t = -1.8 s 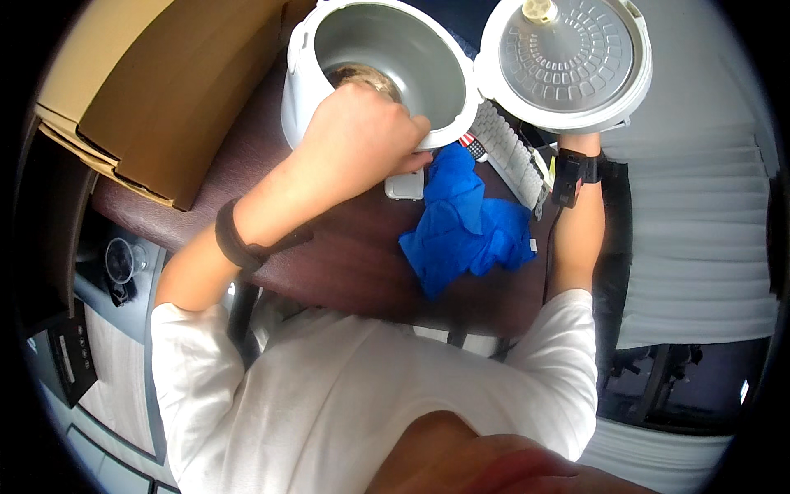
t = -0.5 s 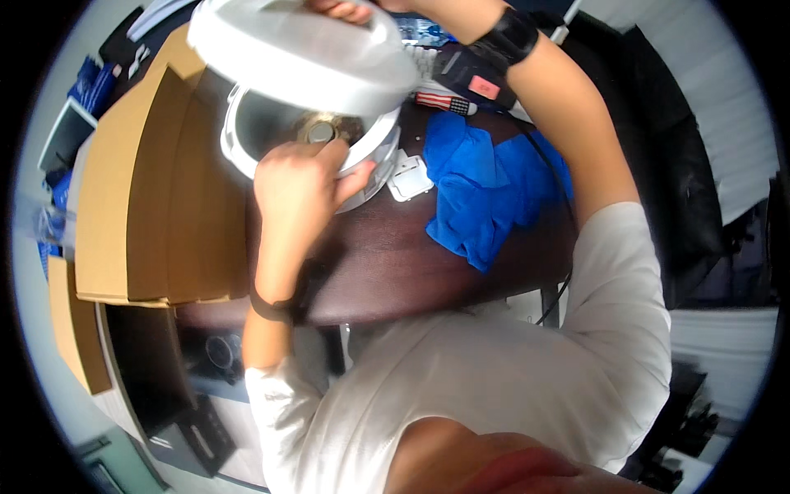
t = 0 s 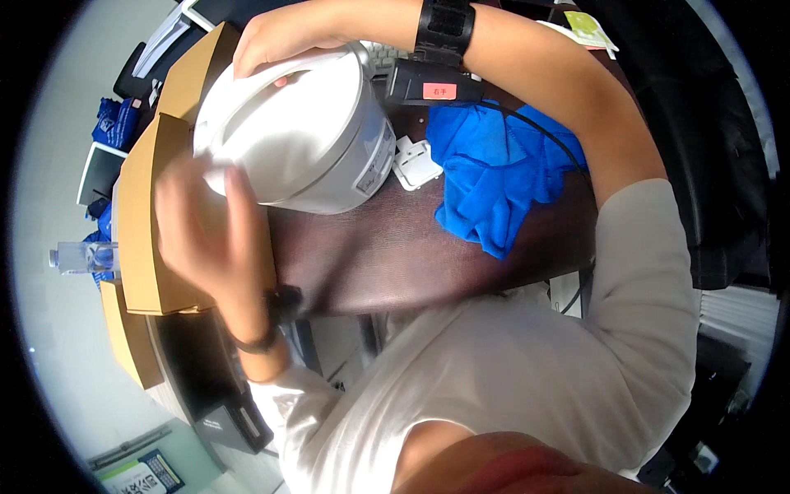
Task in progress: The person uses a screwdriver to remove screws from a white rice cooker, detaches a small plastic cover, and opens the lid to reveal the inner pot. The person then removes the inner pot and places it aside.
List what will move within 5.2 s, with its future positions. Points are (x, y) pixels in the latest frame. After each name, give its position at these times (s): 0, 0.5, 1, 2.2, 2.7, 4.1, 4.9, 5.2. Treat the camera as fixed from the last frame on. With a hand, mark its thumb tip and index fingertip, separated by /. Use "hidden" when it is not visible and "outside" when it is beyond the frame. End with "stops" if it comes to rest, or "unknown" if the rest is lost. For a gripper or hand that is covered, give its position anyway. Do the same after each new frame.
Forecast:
white rice cooker: (323, 154) (331, 152) (317, 159) (312, 160) (306, 151) (338, 114) (338, 114) (330, 125)
white plastic outer lid cover: (281, 121) (282, 116) (256, 132) (247, 132) (216, 128) (227, 279) (612, 130) (606, 148)
left hand: (237, 168)/(219, 161) (329, 71)/(289, 72) (309, 75)/(272, 89) (307, 80)/(274, 88) (254, 49)/(235, 66) (319, 207)/(307, 163) (245, 184)/(218, 156) (294, 193)/(257, 149)
right hand: (238, 88)/(249, 95) (349, 126)/(344, 39) (342, 142)/(338, 61) (336, 148)/(342, 64) (338, 151)/(343, 67) (420, 103)/(407, 63) (661, 155)/(651, 153) (652, 170)/(643, 169)

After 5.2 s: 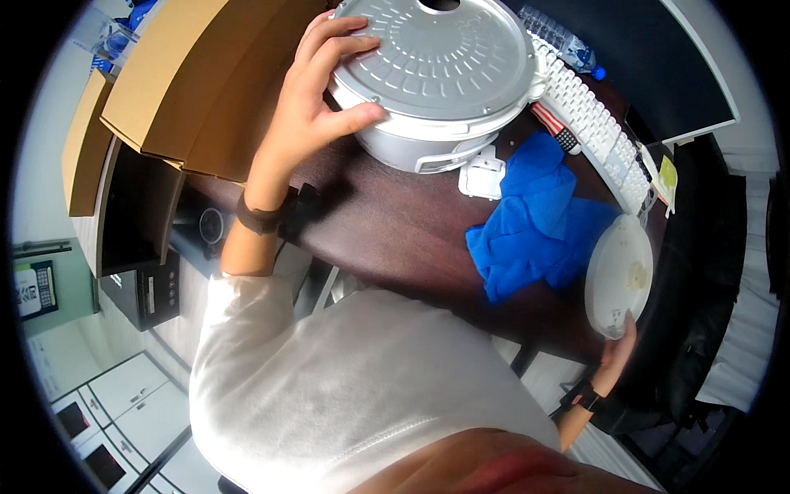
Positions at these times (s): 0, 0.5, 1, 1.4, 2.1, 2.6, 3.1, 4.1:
white rice cooker: (434, 77) (445, 97) (449, 97) (434, 86) (440, 86) (433, 80) (424, 82) (419, 93)
screwdriver with stars-and-stripes handle: (547, 119) (547, 119) (547, 119) (547, 119) (552, 121) (577, 127) (661, 142) (588, 38)
left hand: (389, 121)/(374, 44) (412, 154)/(385, 68) (414, 149)/(418, 124) (389, 101)/(388, 90) (406, 125)/(398, 115) (318, 36)/outside (381, 165)/(340, 33) (336, 97)/(344, 43)
right hand: (631, 312)/(624, 305) (636, 310)/(626, 313) (658, 233)/(661, 237) (614, 164)/(626, 167) (566, 142)/(578, 134) (595, 140)/(599, 138) (692, 181)/(688, 173) (655, 95)/(631, 93)

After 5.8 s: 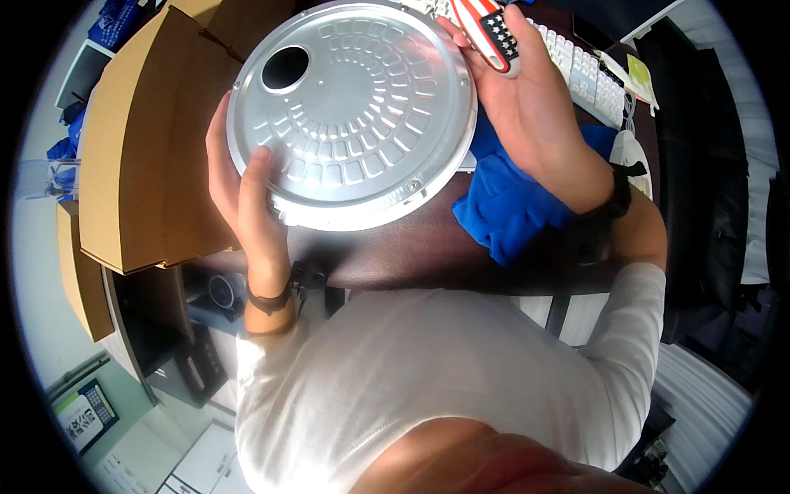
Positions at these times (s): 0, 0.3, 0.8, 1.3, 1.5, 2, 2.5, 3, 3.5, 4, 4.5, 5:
white rice cooker: (352, 114) (336, 94) (348, 100) (349, 113) (350, 113) (362, 114) (335, 137) (338, 152) (316, 155) (306, 146) (311, 136) (334, 114)
screwdriver with stars-and-stripes handle: (475, 19) outside outside (506, 25) (515, 22) (537, 30) (513, 50) (507, 74) (499, 83) (511, 89) (512, 91) (539, 105)
left hand: (260, 149)/(239, 95) (254, 157)/(207, 80) (299, 183)/(245, 111) (304, 213)/(245, 156) (313, 210)/(259, 184) (333, 226)/(330, 204) (300, 238)/(271, 225) (309, 255)/(274, 250) (279, 249)/(237, 254) (256, 239)/(210, 235) (257, 214)/(210, 201) (256, 136)/(217, 81)
right hand: outside outside (534, 24)/(492, 23) (539, 56)/(495, 55) (551, 59)/(514, 60) (576, 68)/(533, 64) (563, 86)/(524, 74) (570, 123)/(521, 91) (553, 123)/(518, 97) (556, 123)/(533, 99) (570, 127)/(529, 97) (591, 131)/(562, 99)

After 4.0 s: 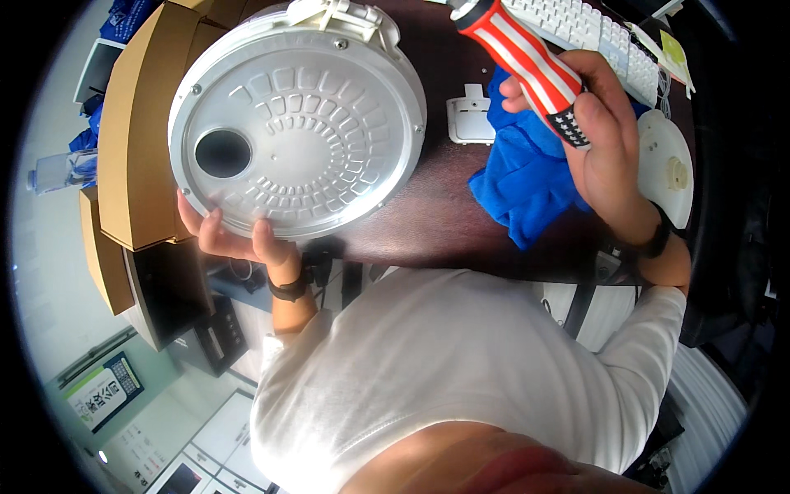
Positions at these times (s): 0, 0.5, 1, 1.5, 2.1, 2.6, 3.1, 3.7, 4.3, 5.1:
white rice cooker: (299, 123) (299, 112) (318, 87) (314, 62) (320, 51) (333, 26) (314, 39) (322, 44) (322, 34) (351, 10)
screwdriver with stars-and-stripes handle: (516, 52) (517, 53) (551, 70) (575, 104) (569, 81) (565, 94) (598, 86) (610, 66) (607, 78) (589, 86)
left hand: (256, 216)/(213, 214) (256, 193)/(209, 183) (248, 118)/(202, 71) (222, 41)/(209, 5) (220, 31)/outside (238, 18)/outside outside outside outside outside
right hand: (570, 90)/(543, 63) (585, 93)/(540, 61) (612, 101)/(580, 64) (631, 134)/(615, 104) (626, 116)/(623, 83) (613, 118)/(612, 90) (643, 108)/(639, 86) (660, 101)/(659, 58) (646, 125)/(671, 76) (644, 171)/(671, 94)

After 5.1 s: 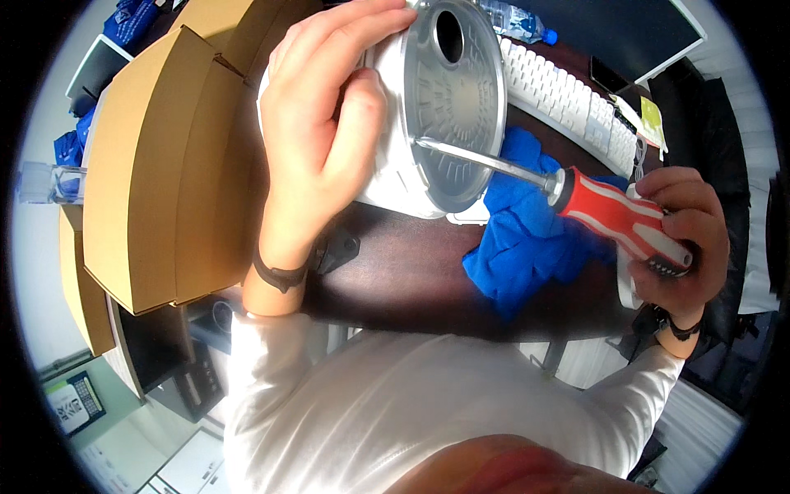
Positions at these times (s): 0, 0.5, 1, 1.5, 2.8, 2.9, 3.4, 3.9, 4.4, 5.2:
white rice cooker: (407, 114) (421, 123) (418, 125) (416, 119) (423, 130) (421, 139) (430, 169) (432, 179) (412, 173) (363, 117)
screwdriver with stars-and-stripes handle: (592, 204) (585, 170) (559, 132) (553, 125) (561, 191) (560, 194) (551, 233) (553, 229) (555, 214) (563, 175)
left hand: (353, 72)/(408, 18) (340, 63)/(386, 7) (328, 44)/outside (323, 48)/outside (367, 142)/(342, 104) (371, 178)/(344, 124) (398, 308)/(436, 181) (390, 311)/(424, 179) (329, 268)/(338, 115) (268, 69)/(271, 12)
right hand: (624, 267)/(658, 224) (639, 238)/(653, 145) (662, 234)/(671, 148) (655, 198)/(658, 136) (609, 208)/(603, 180) (609, 205)/(603, 181) (583, 236)/(587, 207) (587, 243)/(587, 206) (601, 225)/(600, 196) (616, 205)/(613, 176)

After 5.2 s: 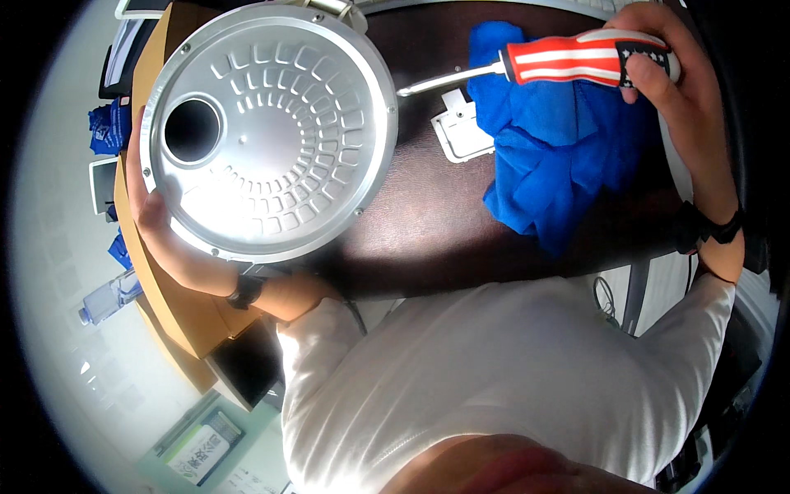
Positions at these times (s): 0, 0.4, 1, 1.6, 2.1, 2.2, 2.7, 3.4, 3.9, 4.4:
white rice cooker: (269, 133) (266, 132) (271, 134) (292, 141) (303, 117) (304, 114) (272, 89) (263, 98) (263, 88) (270, 77)
screwdriver with stars-and-stripes handle: (549, 59) (540, 67) (560, 45) (567, 62) (555, 49) (554, 56) (584, 68) (581, 102) stops
left hand: (142, 197)/(147, 118) (130, 197)/(141, 136) (128, 187)/(144, 109) (144, 140)/(155, 88) (143, 69)/(163, 56) (147, 64)/(169, 54) (150, 69)/(161, 45) (143, 95)/(149, 60) (129, 99)/(164, 62) (159, 117)/(161, 68)
right hand: (638, 78)/(620, 36) (630, 79)/(615, 34) (643, 61)/(626, 23) (633, 83)/(626, 49) (614, 64)/(609, 34) (612, 80)/(610, 43) (637, 112)/(629, 77) (632, 145)/(627, 107) (624, 147)/(621, 111) (626, 141)/(617, 103)

